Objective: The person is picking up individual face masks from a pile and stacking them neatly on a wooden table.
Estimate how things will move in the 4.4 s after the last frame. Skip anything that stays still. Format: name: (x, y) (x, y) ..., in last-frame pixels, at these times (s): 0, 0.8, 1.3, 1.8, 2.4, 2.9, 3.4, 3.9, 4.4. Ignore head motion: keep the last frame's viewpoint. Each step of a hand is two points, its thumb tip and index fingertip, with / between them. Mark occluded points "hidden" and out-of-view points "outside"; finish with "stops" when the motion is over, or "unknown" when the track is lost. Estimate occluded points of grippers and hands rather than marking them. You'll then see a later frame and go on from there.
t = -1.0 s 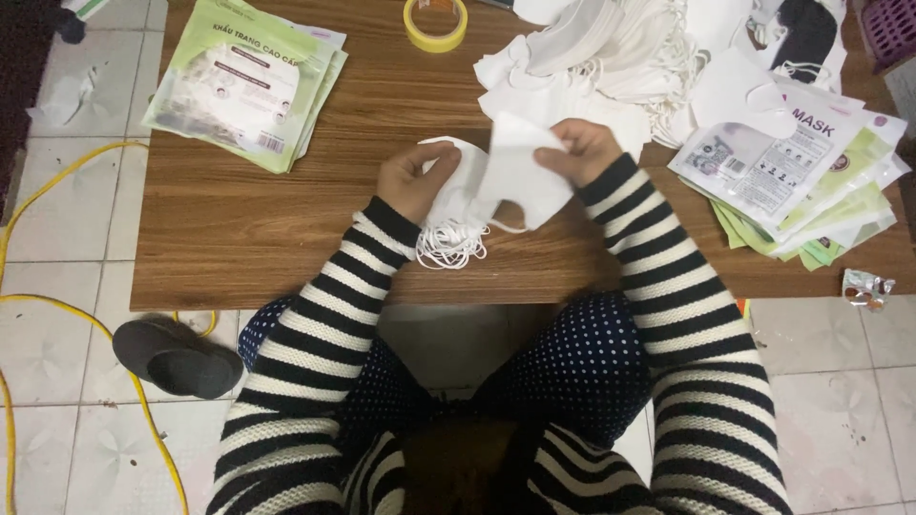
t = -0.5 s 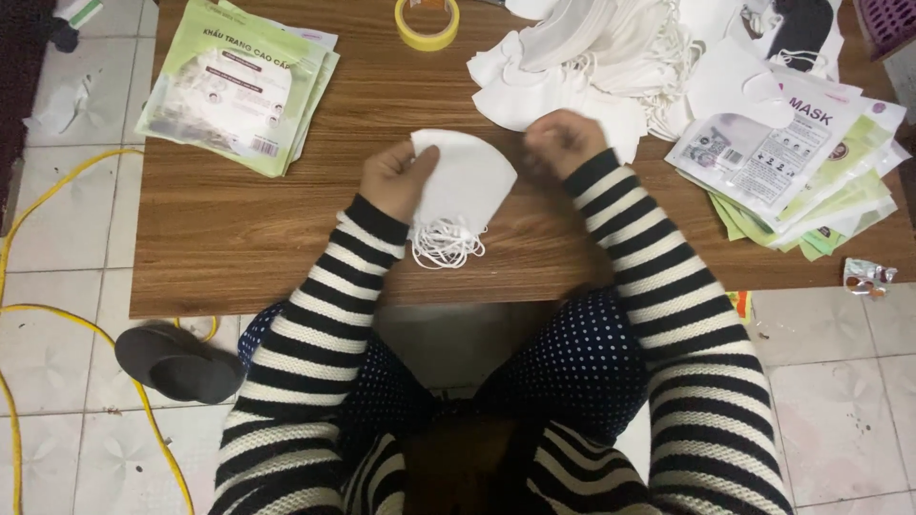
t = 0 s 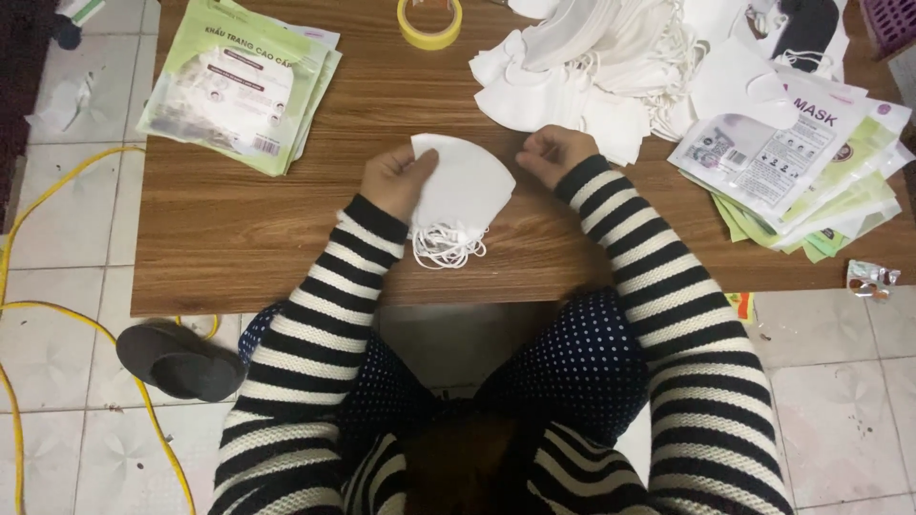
stack of white face masks: (449, 236) (427, 223) (556, 135) stops
white folded face mask: (464, 179) (370, 119) (401, 138) (428, 156) (441, 169) (447, 205) hidden hidden hidden
white folded face mask: hidden hidden hidden (550, 121) (508, 182) (483, 199) (458, 173) (455, 170) (450, 169)
left hand: (431, 154)/(436, 154) (321, 101)/(329, 99) (354, 109)/(362, 107) (380, 126)/(398, 124) (421, 146)/(430, 140) (453, 161)/(463, 158) (429, 148)/(439, 143) stops
right hand: (519, 160)/(529, 150) (434, 222)/(454, 168) (563, 141)/(603, 77) (571, 127)/(566, 111) (518, 154)/(521, 140) (490, 169)/(495, 160) (563, 140)/(571, 111) (570, 143)/(572, 125) (567, 142)/(568, 127)

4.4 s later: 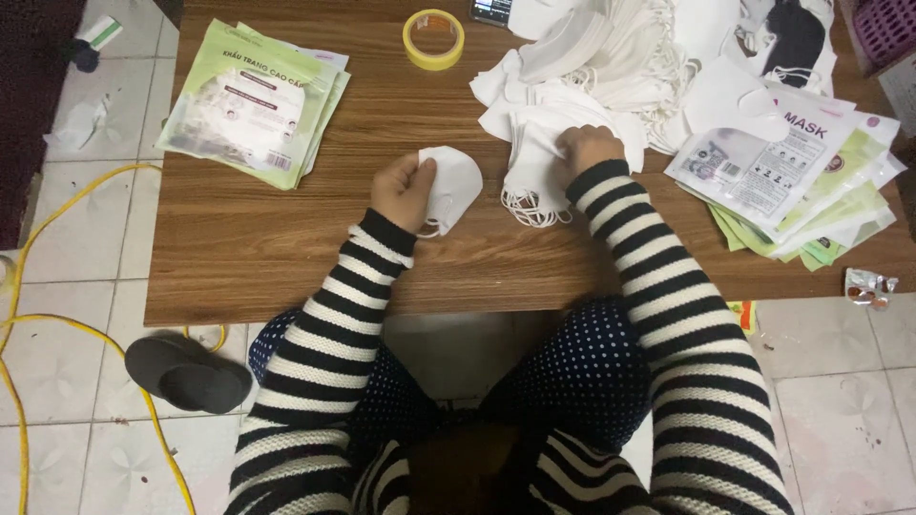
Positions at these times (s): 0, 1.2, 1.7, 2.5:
white folded face mask: (544, 154) (471, 199) (463, 195) (458, 193)
right hand: (564, 159)/(564, 145) (509, 160)/(512, 147) (563, 169)/(567, 141) (580, 140)/(583, 126)

